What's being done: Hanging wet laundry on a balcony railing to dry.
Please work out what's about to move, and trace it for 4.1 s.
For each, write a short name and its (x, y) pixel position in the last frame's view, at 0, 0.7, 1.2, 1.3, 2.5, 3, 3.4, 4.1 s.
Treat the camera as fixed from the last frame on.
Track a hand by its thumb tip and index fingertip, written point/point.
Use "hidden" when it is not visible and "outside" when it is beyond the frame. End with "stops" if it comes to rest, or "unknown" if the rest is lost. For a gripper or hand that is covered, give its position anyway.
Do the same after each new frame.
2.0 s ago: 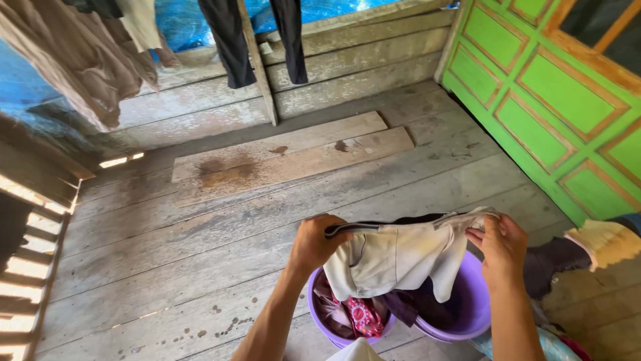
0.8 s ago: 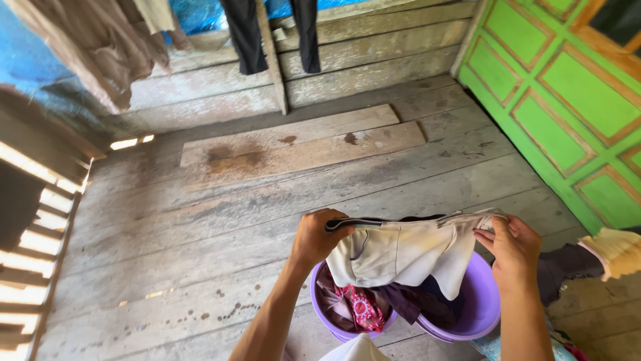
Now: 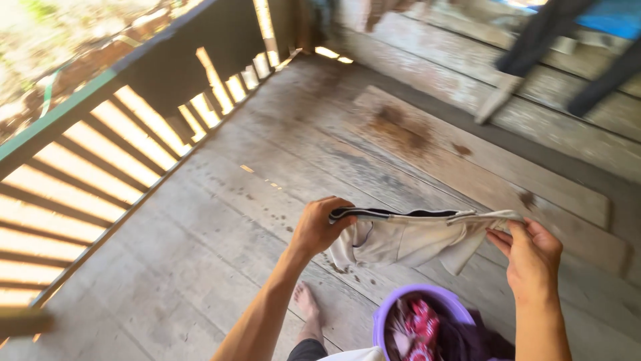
light grey shorts with dark waistband: (416, 237) (240, 170) (166, 162) (161, 159) (76, 114) (100, 118) (101, 120) (108, 125)
left hand: (354, 220)/(353, 209) (164, 171)/(160, 167) (89, 163)/(84, 164) (82, 161)/(77, 163) (10, 116)/(8, 119) (43, 122)/(44, 129) (43, 117)/(39, 118) (44, 110)/(43, 111)
right hand: (513, 219)/(505, 216) (296, 124)/(293, 121) (200, 104)/(196, 104) (195, 103)/(191, 103) (100, 71)/(100, 70) (114, 71)/(115, 73) (107, 73)/(111, 75) (96, 88)/(99, 86)

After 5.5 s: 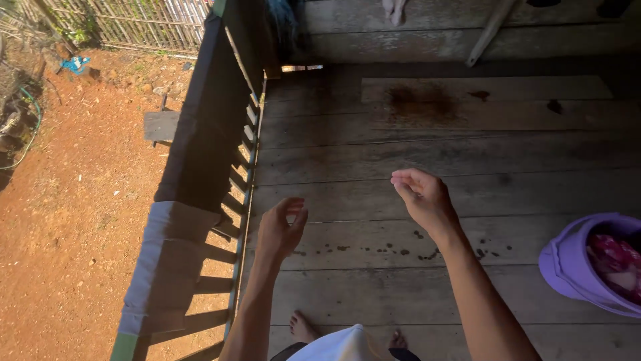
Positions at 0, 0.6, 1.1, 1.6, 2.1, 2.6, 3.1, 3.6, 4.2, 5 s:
left hand: (304, 209)/(302, 199) (551, 217)/(547, 204) outside outside outside outside outside outside outside outside
right hand: (396, 183)/(394, 176) outside outside outside outside outside outside outside outside outside

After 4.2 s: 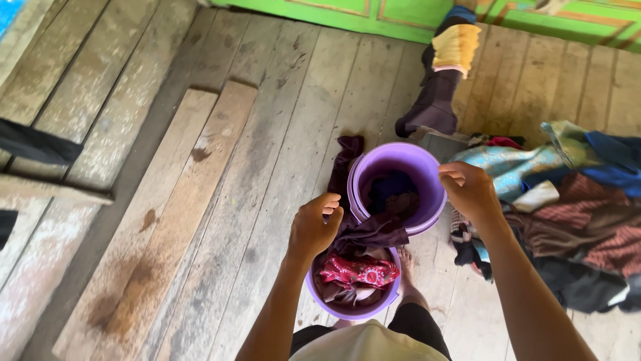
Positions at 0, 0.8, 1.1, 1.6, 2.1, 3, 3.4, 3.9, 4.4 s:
olive green shorts: (401, 205) (401, 205) (401, 205) (393, 216) (384, 197) (406, 166) (419, 163) (421, 164) (417, 168)
left hand: (340, 208)/(337, 195) (354, 192)/(349, 184) (358, 196)/(354, 188) (367, 192)/(363, 185) (367, 196)/(361, 182) (400, 147)/(395, 155) (412, 148)/(408, 158) (419, 153)/(415, 149) (401, 168)/(395, 162)
right hand: (443, 175)/(441, 169) (402, 181)/(400, 180) (393, 195)/(392, 191) (399, 214)/(386, 194) (395, 181)/(391, 181) (422, 148)/(406, 147) (434, 147)/(422, 153) (430, 165)/(424, 146) (446, 163)/(433, 146)

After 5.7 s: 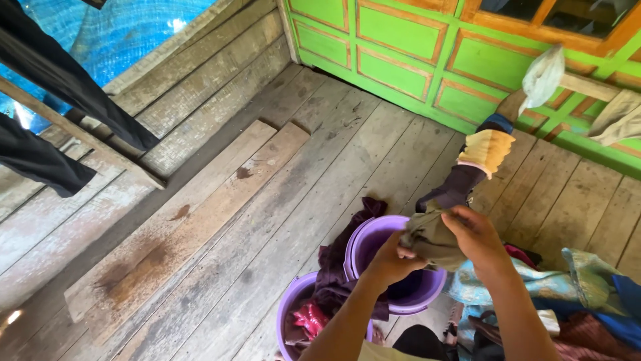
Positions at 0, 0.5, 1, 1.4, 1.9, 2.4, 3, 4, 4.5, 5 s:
olive green shorts: (433, 239) (420, 249) (420, 246) (414, 248) (419, 222) (439, 223) (417, 220) (410, 220) (434, 215) (441, 215)
left hand: (428, 264)/(404, 228) (392, 237)/(387, 234) (369, 223)/(366, 212) (379, 231)/(376, 223) (425, 208)/(430, 208) (398, 232)/(368, 195) (416, 202)/(412, 206) (406, 190)/(401, 193) (427, 174)/(413, 178) (465, 213)/(452, 219)
right hand: (446, 215)/(444, 222) (447, 225)/(450, 233) (458, 235)/(479, 235) (461, 222)/(461, 216) (409, 261)/(438, 197) (467, 206)/(453, 202) (394, 248)/(409, 210) (393, 227)/(410, 243) (473, 203)/(447, 200) (460, 214)/(447, 218)

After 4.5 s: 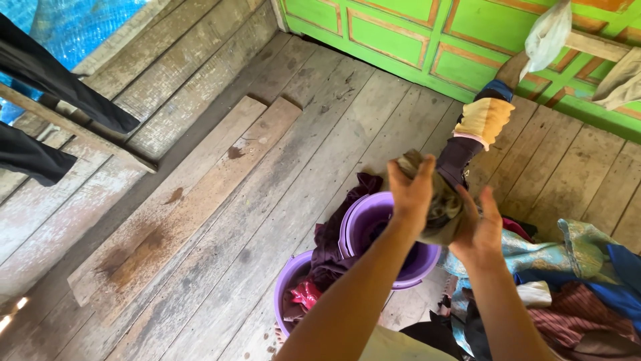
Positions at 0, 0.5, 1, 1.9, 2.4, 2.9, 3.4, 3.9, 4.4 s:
olive green shorts: (437, 201) (443, 199) (443, 192) (440, 213) (421, 210) (442, 222) (423, 210) (412, 205) (429, 204)
left hand: (430, 158)/(415, 163) (470, 198)/(456, 205) (466, 199)/(426, 164) (420, 168)/(411, 181) (436, 173)/(430, 171) (449, 186)/(439, 186) (425, 188)/(414, 185) (409, 179)/(400, 179) (418, 162)/(403, 171)
right hand: (477, 188)/(450, 184) (462, 198)/(449, 201) (467, 184)/(448, 177) (430, 230)/(419, 204) (430, 209)/(411, 209) (430, 238)/(414, 209) (393, 226)/(392, 219) (387, 216)/(400, 212) (402, 230)/(411, 187)

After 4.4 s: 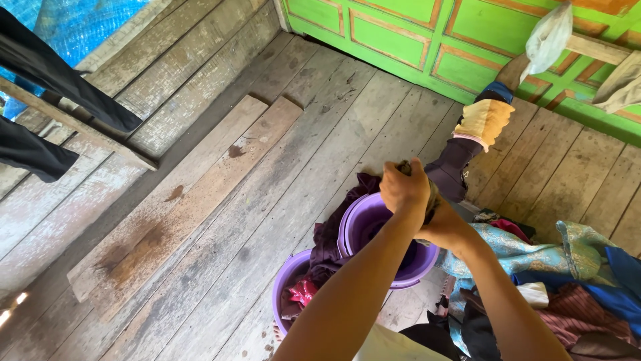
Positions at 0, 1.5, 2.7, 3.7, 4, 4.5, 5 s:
olive green shorts: (429, 203) (427, 205) (417, 211) (405, 203) (396, 208) (328, 185) (197, 260)
left hand: (418, 161)/(403, 171) (432, 177)/(424, 175) (379, 186)/(386, 190) (393, 227)/(388, 201) (375, 204)/(375, 203) (291, 169)/(300, 157) (147, 244)/(142, 223)
right hand: (402, 228)/(412, 186) (416, 222)/(429, 207) (462, 210)/(456, 189) (419, 176)/(394, 174) (427, 166)/(430, 167) (388, 158)/(379, 146) (218, 227)/(218, 215)

